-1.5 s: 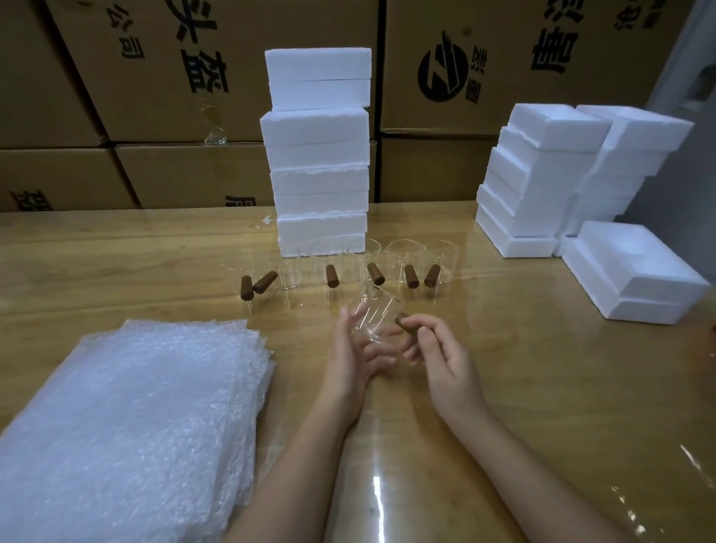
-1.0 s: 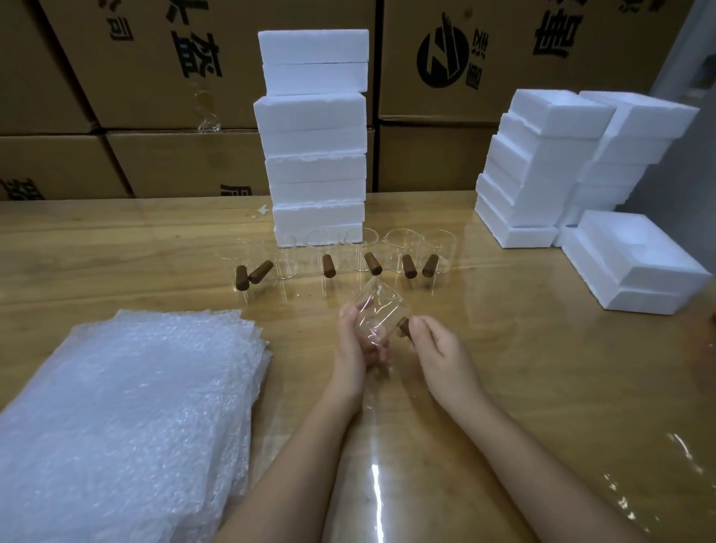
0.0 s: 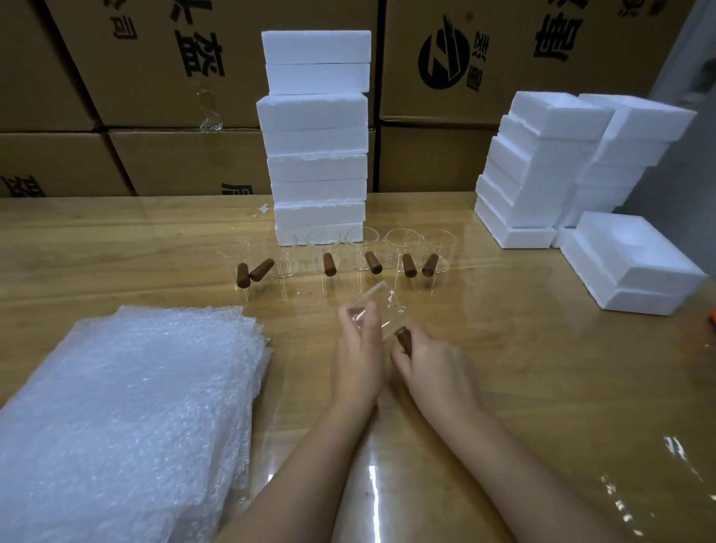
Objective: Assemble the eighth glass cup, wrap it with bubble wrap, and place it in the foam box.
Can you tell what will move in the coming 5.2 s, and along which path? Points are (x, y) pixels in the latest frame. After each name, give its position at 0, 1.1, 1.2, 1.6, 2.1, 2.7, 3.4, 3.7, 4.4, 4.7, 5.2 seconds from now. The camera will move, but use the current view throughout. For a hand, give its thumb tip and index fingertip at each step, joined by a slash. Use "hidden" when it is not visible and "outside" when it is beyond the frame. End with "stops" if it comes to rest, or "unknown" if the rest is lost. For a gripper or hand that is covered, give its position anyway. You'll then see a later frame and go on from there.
clear glass cup with wooden handle: (377, 313) (353, 317) (356, 317) (375, 325) (368, 317) (368, 317) (394, 331) (395, 331) (413, 323) (401, 327) (423, 325)
left hand: (372, 305)/(373, 307) (324, 296)/(379, 307) (328, 296)/(382, 302) (356, 296)/(404, 314) (339, 293)/(389, 319) (345, 291)/(400, 316) (367, 299)/(381, 293) (377, 305)/(370, 287) (397, 317)/(390, 289) (392, 313)/(380, 281) (416, 322)/(409, 281)
right hand: (391, 339)/(400, 328) (387, 335)/(375, 298) (382, 338)/(366, 303) (389, 329)/(373, 289) (398, 323)/(393, 279) (386, 339)/(370, 298) (385, 328)/(401, 305) (390, 327)/(399, 312) (426, 309)/(407, 308) (408, 319)/(396, 326) (428, 302)/(403, 313)

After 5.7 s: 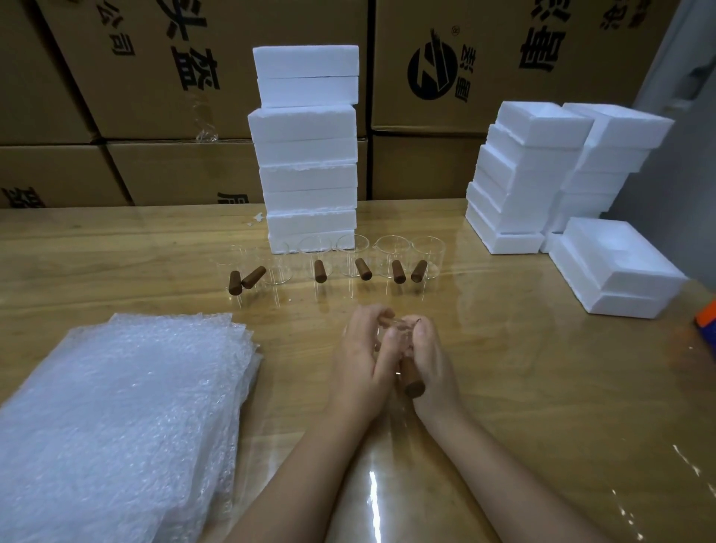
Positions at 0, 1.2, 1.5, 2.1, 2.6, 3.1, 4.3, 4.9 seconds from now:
clear glass cup with wooden handle: (397, 345) (382, 337) (383, 341) (367, 335) (392, 330) (398, 336) hidden hidden
bubble wrap bag: (122, 421) (122, 421) (122, 421) (122, 421) (122, 421) (67, 429) (366, 283) (339, 281)
left hand: (392, 326)/(398, 312) (381, 326)/(378, 329) (373, 311)/(391, 330) (341, 305)/(390, 347) (247, 308)/(240, 308) (172, 323)/(188, 343) (379, 292)/(370, 300) (302, 234)/(318, 243)
right hand: (412, 324)/(390, 322) (404, 308)/(366, 331) (393, 317)/(380, 322) (373, 358)/(404, 314) (387, 353)/(412, 328) (403, 335)/(421, 313) (354, 266)/(368, 279) (367, 247)/(361, 240)

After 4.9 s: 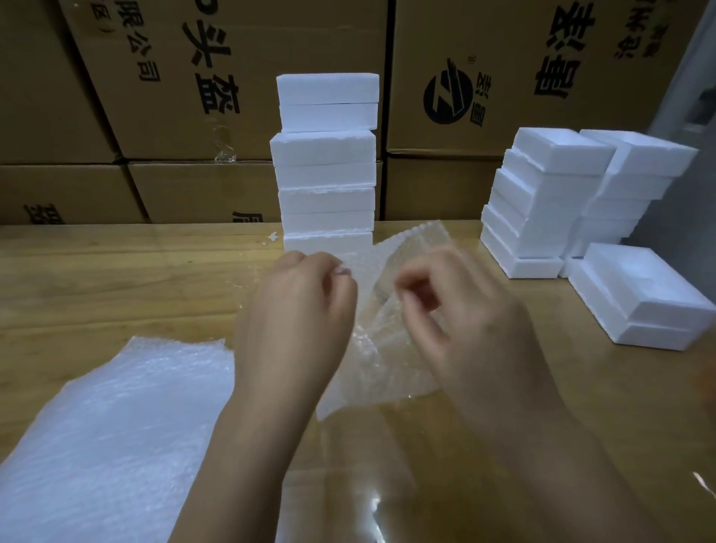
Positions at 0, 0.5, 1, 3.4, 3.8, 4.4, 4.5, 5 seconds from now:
clear glass cup with wooden handle: hidden hidden hidden hidden hidden (354, 327) (351, 327) (373, 335)
bubble wrap bag: (380, 325) (371, 344) (364, 361) hidden (400, 329) (407, 335) (408, 349) (427, 391)

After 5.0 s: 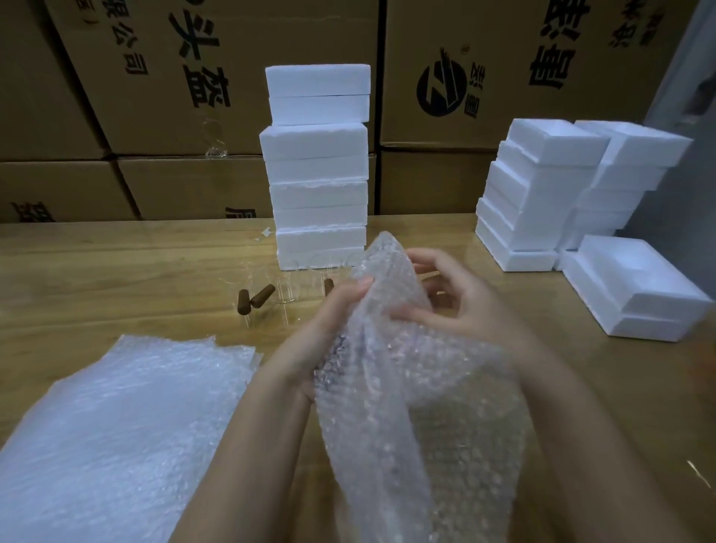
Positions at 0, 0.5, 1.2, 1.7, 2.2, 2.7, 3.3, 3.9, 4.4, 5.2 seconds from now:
clear glass cup with wooden handle: (364, 330) (399, 331) (355, 310) (349, 310) (391, 311) (367, 309) (389, 319) (370, 300) (407, 294) (414, 310)
bubble wrap bag: (414, 386) (433, 388) (352, 321) (347, 327) (391, 317) (367, 313) (389, 322) (370, 300) (406, 291) (415, 313)
left hand: (382, 290)/(404, 301) (410, 291)/(418, 294) (361, 280)/(373, 253) (352, 284)/(363, 250) (403, 334)/(411, 255) (357, 302)/(376, 274) (408, 364)/(412, 263) (346, 289)/(361, 244) (403, 306)/(390, 232) (391, 306)/(392, 236)
right hand: (388, 314)/(389, 256) (418, 284)/(418, 289) (359, 320)/(366, 269) (358, 296)/(353, 289) (426, 323)/(416, 285) (356, 312)/(369, 287) (401, 289)/(413, 285) (355, 321)/(371, 273) (412, 305)/(399, 265) (413, 311)/(391, 269)

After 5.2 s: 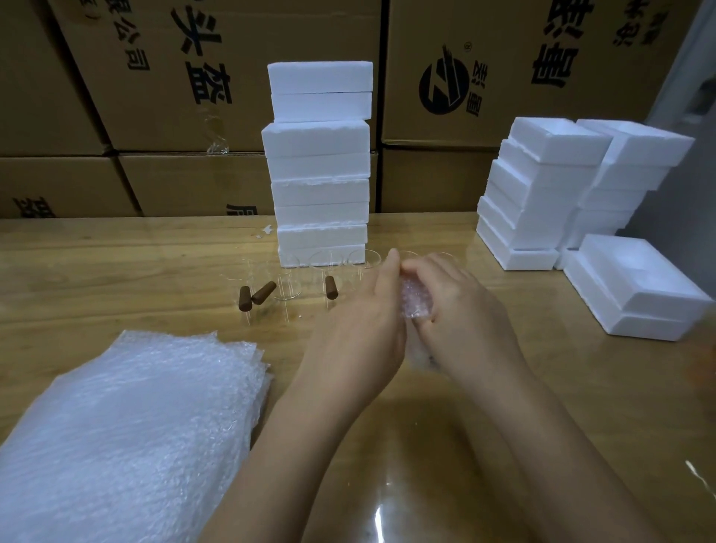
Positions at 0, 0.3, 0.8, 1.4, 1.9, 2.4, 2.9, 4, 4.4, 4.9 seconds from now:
clear glass cup with wooden handle: (415, 308) (391, 296) (425, 315) (422, 337) (417, 336) (433, 354) (439, 364) (366, 397) (360, 387) (320, 360)
bubble wrap bag: (416, 310) (391, 296) (425, 315) (422, 337) (417, 336) (435, 357) (443, 368) (377, 395) (370, 383) (331, 356)
white foam box half: (646, 275) (646, 275) (646, 275) (646, 275) (646, 275) (646, 275) (646, 275) (664, 280) (630, 276) (407, 373)
left hand: (393, 303)/(394, 233) (358, 285)/(359, 261) (440, 375)/(419, 245) (433, 354)/(415, 297) (450, 368)/(417, 295) (444, 394)/(443, 317) (465, 403)/(449, 323) (376, 376)/(372, 366) (363, 358)/(372, 368) (331, 350)/(308, 327)
right hand: (414, 309)/(392, 267) (381, 296)/(393, 239) (431, 296)/(410, 289) (406, 340)/(402, 345) (405, 344)/(397, 339) (407, 339)/(392, 341) (421, 351)/(418, 366) (583, 274)/(586, 266) (618, 288)/(638, 268) (461, 394)/(451, 389)

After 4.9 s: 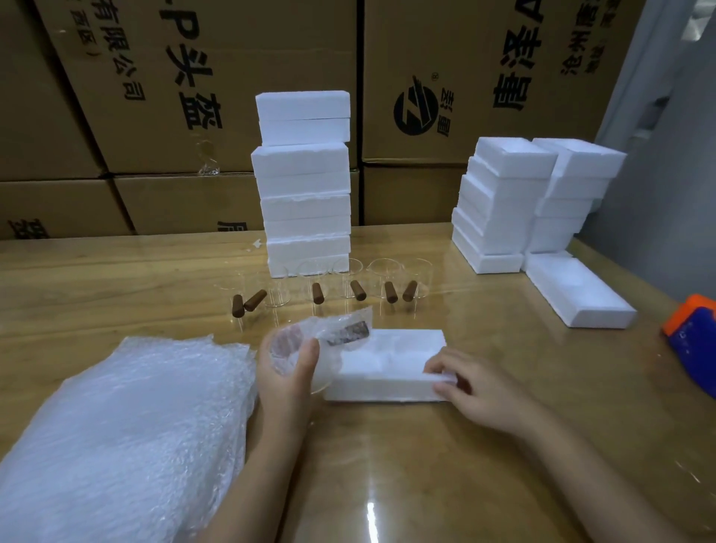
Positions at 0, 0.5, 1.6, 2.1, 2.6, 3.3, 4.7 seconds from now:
clear glass cup with wooden handle: (308, 353) (347, 360) (357, 363) stops
bubble wrap bag: (317, 348) (354, 360) stops
white foam box half: (386, 364) (385, 382) (385, 378) stops
left hand: (316, 340)/(296, 326) (367, 364)/(348, 330) (310, 362)/(327, 345) (324, 353)/(330, 346) (326, 353)/(333, 348) (325, 353)/(332, 348) (326, 365)/(319, 350)
right hand: (435, 381)/(425, 376) (381, 331)/(380, 359) (372, 333)/(374, 359) (343, 367)/(347, 328) (343, 376)/(338, 333) (339, 389)/(343, 356) (340, 390)/(349, 354)

